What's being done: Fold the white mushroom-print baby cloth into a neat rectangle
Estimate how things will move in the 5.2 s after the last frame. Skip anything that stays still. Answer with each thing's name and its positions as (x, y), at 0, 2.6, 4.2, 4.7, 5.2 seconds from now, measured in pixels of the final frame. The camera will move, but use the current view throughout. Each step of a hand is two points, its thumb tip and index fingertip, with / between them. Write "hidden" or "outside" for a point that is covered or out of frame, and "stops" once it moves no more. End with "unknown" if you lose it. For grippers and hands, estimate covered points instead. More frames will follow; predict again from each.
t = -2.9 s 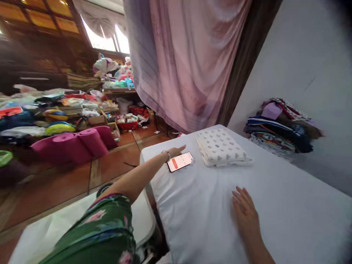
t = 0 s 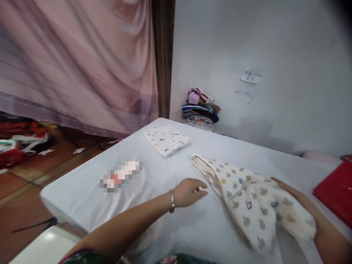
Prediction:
white mushroom-print baby cloth: (256, 202) (235, 178) hidden (224, 161) (230, 181)
left hand: (206, 193)/(207, 190) (206, 179)/(207, 175) unknown
right hand: (275, 182)/(269, 175) (269, 215)/(263, 201) unknown

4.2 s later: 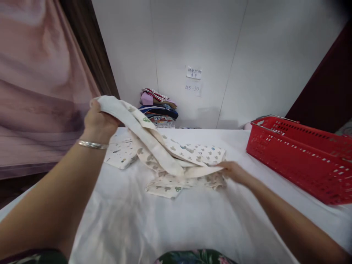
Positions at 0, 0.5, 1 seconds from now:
white mushroom-print baby cloth: hidden (180, 153) (177, 170)

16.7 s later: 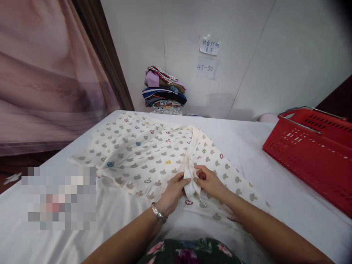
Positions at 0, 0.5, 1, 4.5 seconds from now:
white mushroom-print baby cloth: (168, 163) (166, 164) (166, 165) (190, 184)
left hand: (192, 180)/(193, 175) (194, 182)/(192, 177) (190, 181)/(187, 170) (205, 158)/(208, 154)
right hand: (196, 179)/(193, 169) (196, 181)/(189, 170) (193, 191)/(188, 172) (244, 171)/(231, 160)

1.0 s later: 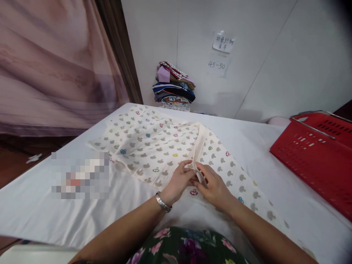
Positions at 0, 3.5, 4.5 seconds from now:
white mushroom-print baby cloth: (175, 155) (197, 175) (190, 173)
left hand: (197, 172)/(194, 162) (213, 152)/(216, 149) (176, 150)/(176, 153)
right hand: (199, 181)/(195, 164) (252, 166)/(240, 155) (243, 215)/(233, 200)

